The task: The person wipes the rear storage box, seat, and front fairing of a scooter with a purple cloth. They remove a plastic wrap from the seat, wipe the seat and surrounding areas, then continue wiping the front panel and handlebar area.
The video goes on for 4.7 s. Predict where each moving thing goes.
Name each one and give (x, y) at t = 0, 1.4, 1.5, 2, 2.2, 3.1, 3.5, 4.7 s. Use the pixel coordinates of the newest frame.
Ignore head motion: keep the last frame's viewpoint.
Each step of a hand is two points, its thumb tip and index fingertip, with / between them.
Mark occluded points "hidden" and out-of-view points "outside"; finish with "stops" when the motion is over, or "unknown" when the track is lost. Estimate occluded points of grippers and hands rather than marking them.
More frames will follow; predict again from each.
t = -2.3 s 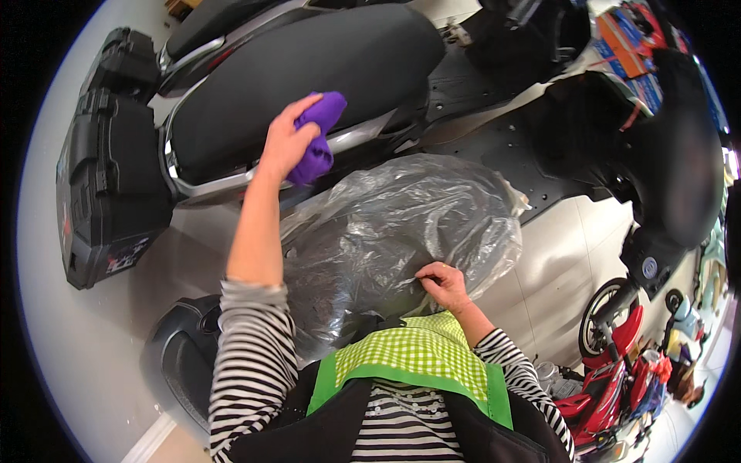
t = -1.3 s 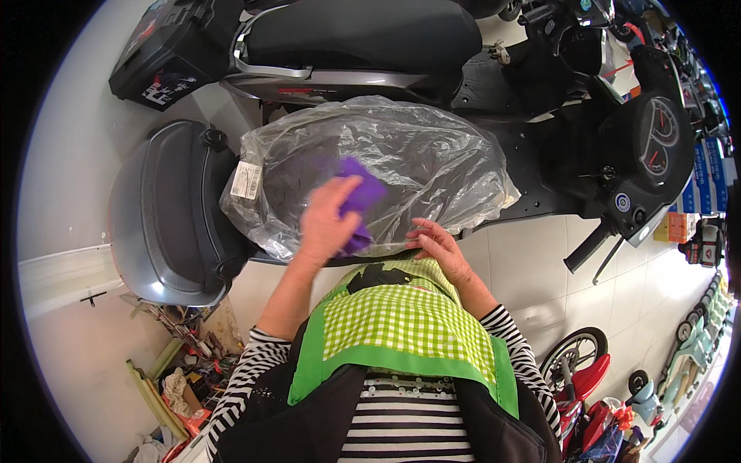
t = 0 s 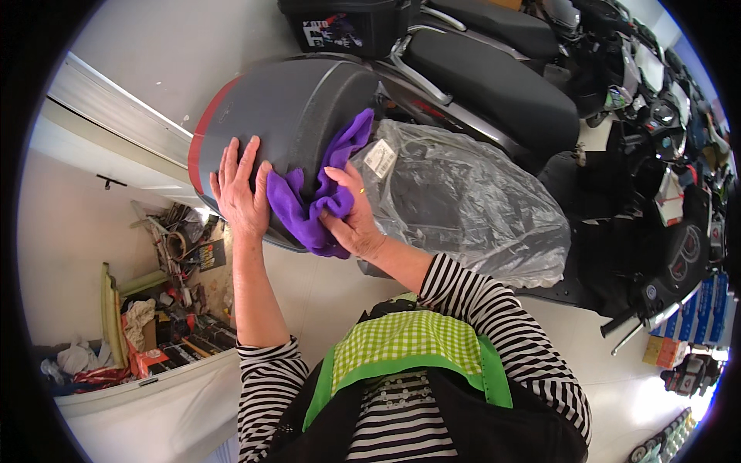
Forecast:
purple cloth: (315, 194) (314, 103) (323, 87) (270, 87) (234, 121) (243, 194) (242, 183) (382, 228)
left hand: (268, 162)/(254, 138) (261, 169)/(258, 147) (264, 172)/(259, 151) (277, 177)/(268, 156) (280, 172)/(270, 155) (279, 266)/(272, 261) (314, 222)/(268, 192) (375, 274)/(377, 254)
right hand: (317, 212)/(328, 168) (289, 103)/(294, 68) (307, 66)/(326, 45) (250, 74)/(266, 52) (210, 124)/(215, 100) (278, 225)/(256, 225) (286, 203)/(235, 177) (449, 330)/(452, 320)

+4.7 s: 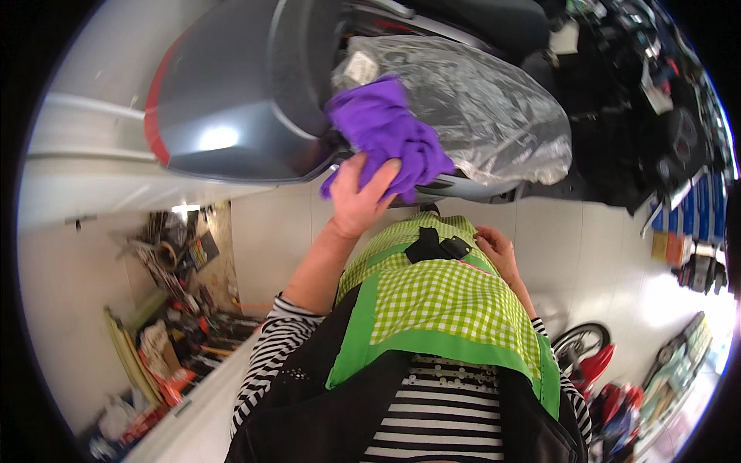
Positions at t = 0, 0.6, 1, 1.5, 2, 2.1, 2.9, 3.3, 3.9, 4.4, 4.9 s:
purple cloth: (389, 137) (398, 174) (511, 120) (626, 150) (663, 173) (661, 174) (675, 126) (655, 175) (617, 214) (627, 192) (611, 206)
left hand: (392, 191)/(393, 164) (382, 183)/(384, 157) (493, 131)/(494, 108) (625, 144)/(621, 127) (652, 176)/(656, 160) (650, 180)/(654, 163) (670, 120)/(669, 106) (652, 170)/(646, 150) (614, 213)/(595, 207) (637, 207)/(626, 193) (617, 213)/(603, 202)
right hand: (477, 239)/(476, 229) (494, 279)/(493, 273) (529, 287)/(528, 278) (595, 273)/(599, 265) (622, 212)/(629, 200) (620, 215)/(625, 201) (621, 224)/(622, 207) (620, 219)/(617, 212) (627, 223)/(618, 205) (626, 228)/(617, 212) (627, 228)/(615, 219)

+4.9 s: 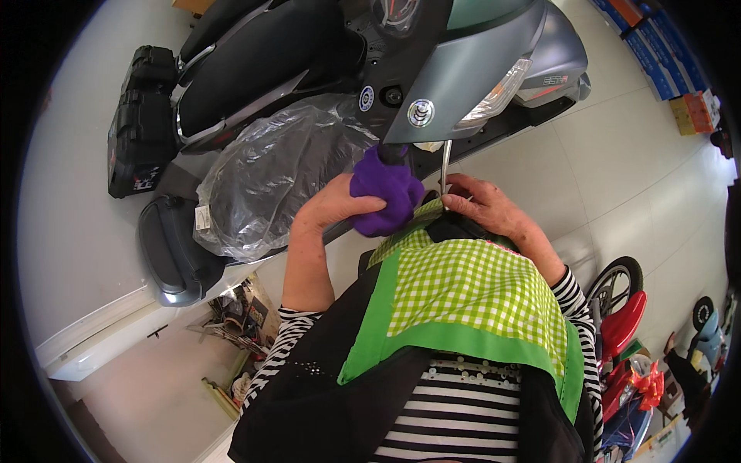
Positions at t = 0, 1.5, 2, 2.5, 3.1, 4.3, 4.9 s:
purple cloth: (387, 191) (399, 167) (474, 179) (483, 193) (435, 168) (456, 194) (520, 102)
left hand: (378, 205)/(384, 188) (372, 143)/(388, 135) (460, 215)/(470, 195) (439, 202)/(445, 194) (405, 185)/(435, 182) (426, 200)/(437, 189) (429, 207)/(438, 193)
right hand: (444, 197)/(442, 183) (472, 209)/(465, 201) (467, 214)/(470, 190) (511, 208)/(498, 201) (412, 210)/(407, 198) (460, 203)/(452, 191) (501, 128)/(509, 106)

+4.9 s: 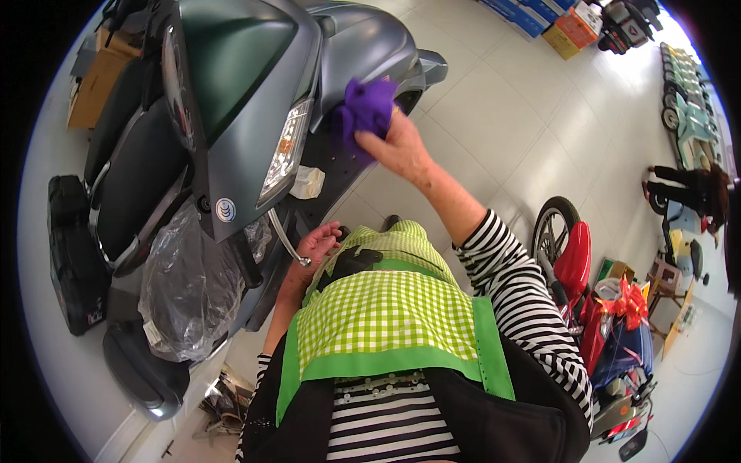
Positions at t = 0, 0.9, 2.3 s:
purple cloth: (366, 112) (407, 18) outside
left hand: (334, 238)/(338, 223) (313, 226)/(316, 218) (358, 223)/(357, 216)
right hand: (357, 142)/(358, 120) (410, 11)/outside (289, 10)/outside

